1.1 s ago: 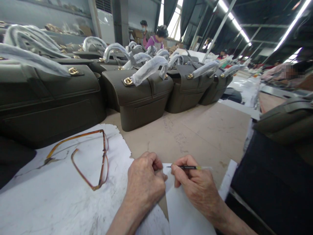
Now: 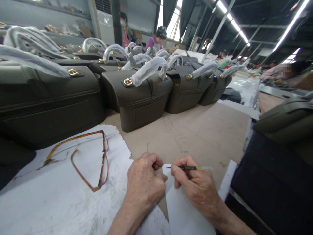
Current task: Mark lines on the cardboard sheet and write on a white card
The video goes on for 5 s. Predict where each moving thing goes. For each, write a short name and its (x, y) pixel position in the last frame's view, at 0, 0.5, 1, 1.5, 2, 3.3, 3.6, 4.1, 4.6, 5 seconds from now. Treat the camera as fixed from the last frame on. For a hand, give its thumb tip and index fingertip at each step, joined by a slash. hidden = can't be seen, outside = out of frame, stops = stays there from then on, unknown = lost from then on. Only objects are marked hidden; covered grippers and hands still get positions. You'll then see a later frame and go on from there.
right hand: (175, 166)/(174, 173) (177, 165)/(174, 172) (175, 167)/(174, 177) (174, 168)/(174, 179) (174, 168)/(175, 182) (174, 167)/(170, 173) (174, 167)/(171, 174) stops

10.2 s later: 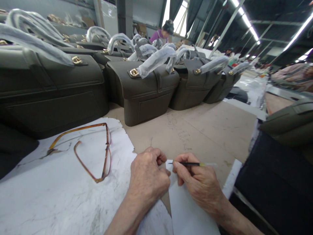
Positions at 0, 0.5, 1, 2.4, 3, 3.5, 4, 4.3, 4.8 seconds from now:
right hand: (177, 161)/(174, 168) (177, 162)/(180, 179) (177, 161)/(174, 170) stops

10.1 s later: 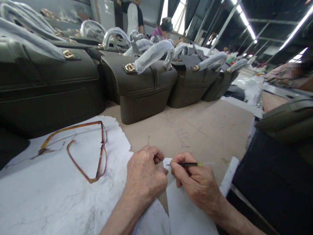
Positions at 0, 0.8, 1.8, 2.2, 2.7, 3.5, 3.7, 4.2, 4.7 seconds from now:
thin black pen refill: (190, 164) (191, 164) (195, 164) (193, 163) (193, 164) (197, 164) (195, 167) (193, 166) (192, 166)
right hand: (174, 161)/(172, 169) (175, 162)/(174, 171) (177, 162)/(175, 170) (177, 161)/(176, 169) (177, 161)/(176, 171) (178, 161)/(178, 170) (177, 164)/(178, 174) (176, 164)/(176, 174) (175, 163)/(174, 172)

